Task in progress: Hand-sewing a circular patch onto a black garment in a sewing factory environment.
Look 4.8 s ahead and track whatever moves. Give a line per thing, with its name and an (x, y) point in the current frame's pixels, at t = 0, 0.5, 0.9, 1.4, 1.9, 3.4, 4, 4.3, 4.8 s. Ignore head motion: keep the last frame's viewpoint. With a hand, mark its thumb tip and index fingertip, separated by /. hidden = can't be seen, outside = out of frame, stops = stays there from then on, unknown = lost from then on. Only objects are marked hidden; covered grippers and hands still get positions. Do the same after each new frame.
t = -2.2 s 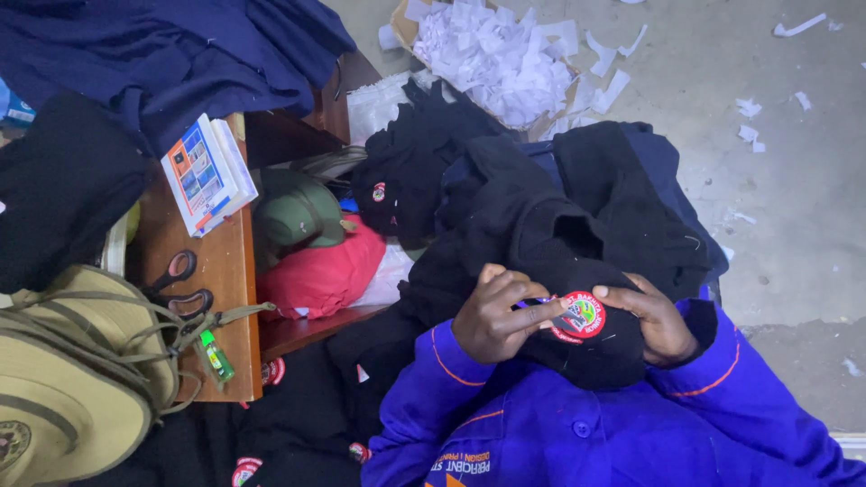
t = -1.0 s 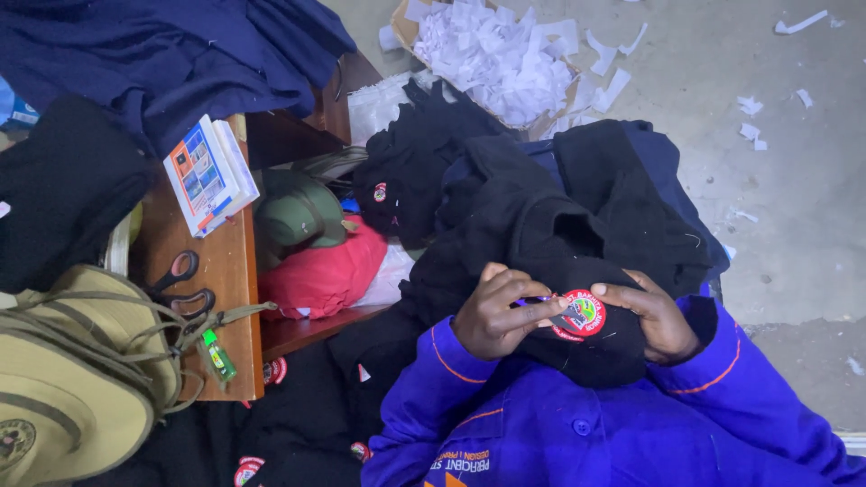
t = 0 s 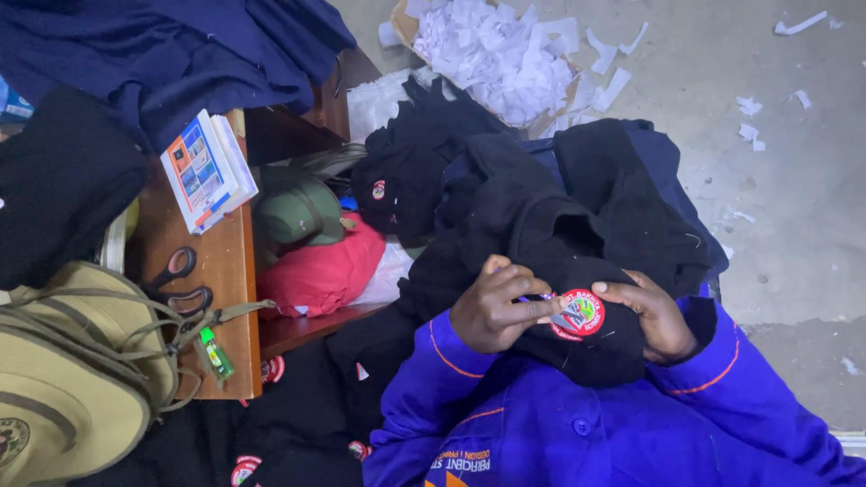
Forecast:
small purple thread snips: (548, 302) (549, 301) (550, 301) (549, 302) (547, 297) (555, 326) (554, 322) (556, 322) hidden
left hand: (551, 317)/(563, 305) (549, 320)/(563, 306) (552, 320)/(565, 307) (551, 319)/(563, 308) (555, 320)/(566, 301) (563, 340)/(565, 321) (557, 332)/(562, 319) (561, 327)/(566, 320) (548, 428)/(591, 429)
right hand: (589, 282)/(584, 283) (591, 282)/(583, 283) (592, 282)/(584, 284) (589, 282)/(583, 282) (590, 286)/(582, 283) (599, 276)/(578, 279) (598, 271)/(589, 279) (599, 267)/(590, 276) (609, 275)/(578, 268)

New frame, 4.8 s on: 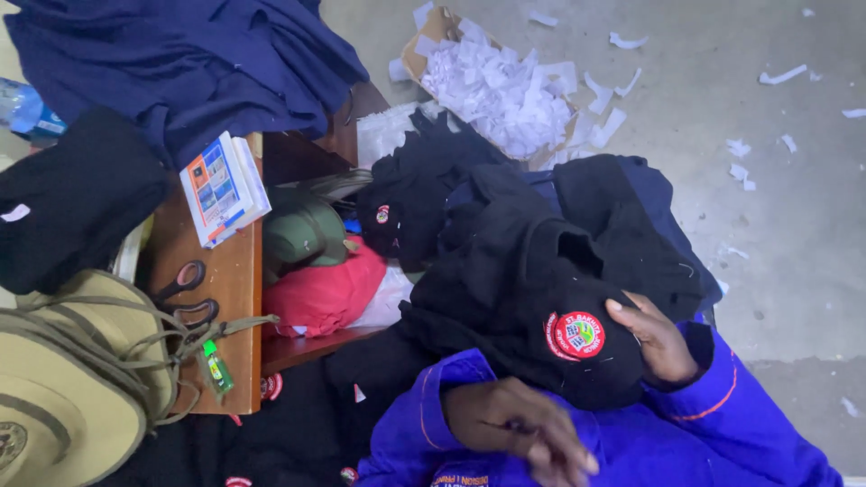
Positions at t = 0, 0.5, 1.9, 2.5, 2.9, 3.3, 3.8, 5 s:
black sweater with round red patch: (567, 304) (573, 287) (576, 303) stops
small purple thread snips: hidden hidden (556, 336) (565, 332) (568, 343) stops
left hand: (546, 448)/(588, 450) (554, 338)/(573, 319) (564, 336)/(562, 314) (569, 340)/(572, 318) (581, 360)/(585, 330) (587, 365)/(591, 335) (586, 356)/(595, 334) (572, 347)/(592, 336)
right hand: (604, 302)/(574, 295) (609, 313)/(581, 299) (618, 310)/(596, 295) (615, 313)/(596, 312) (610, 315)/(610, 319) (609, 321)/(615, 327) (609, 318)/(613, 324) (607, 316)/(608, 323)

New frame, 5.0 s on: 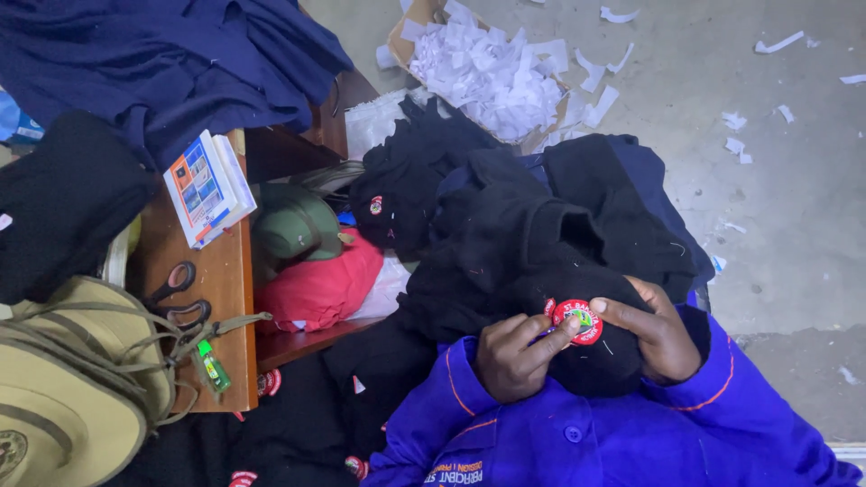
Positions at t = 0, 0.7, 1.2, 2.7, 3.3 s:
small purple thread snips: (553, 330) (530, 306) (506, 302) hidden hidden
left hand: (558, 335)/(577, 323) (533, 318)/(537, 292) (525, 308)/(520, 273) (515, 300)/(518, 267) (548, 317)/(564, 291)
right hand: (593, 303)/(595, 309) (592, 308)/(576, 294) (582, 321)/(563, 300) (608, 284)/(584, 267) (651, 302)/(668, 247)

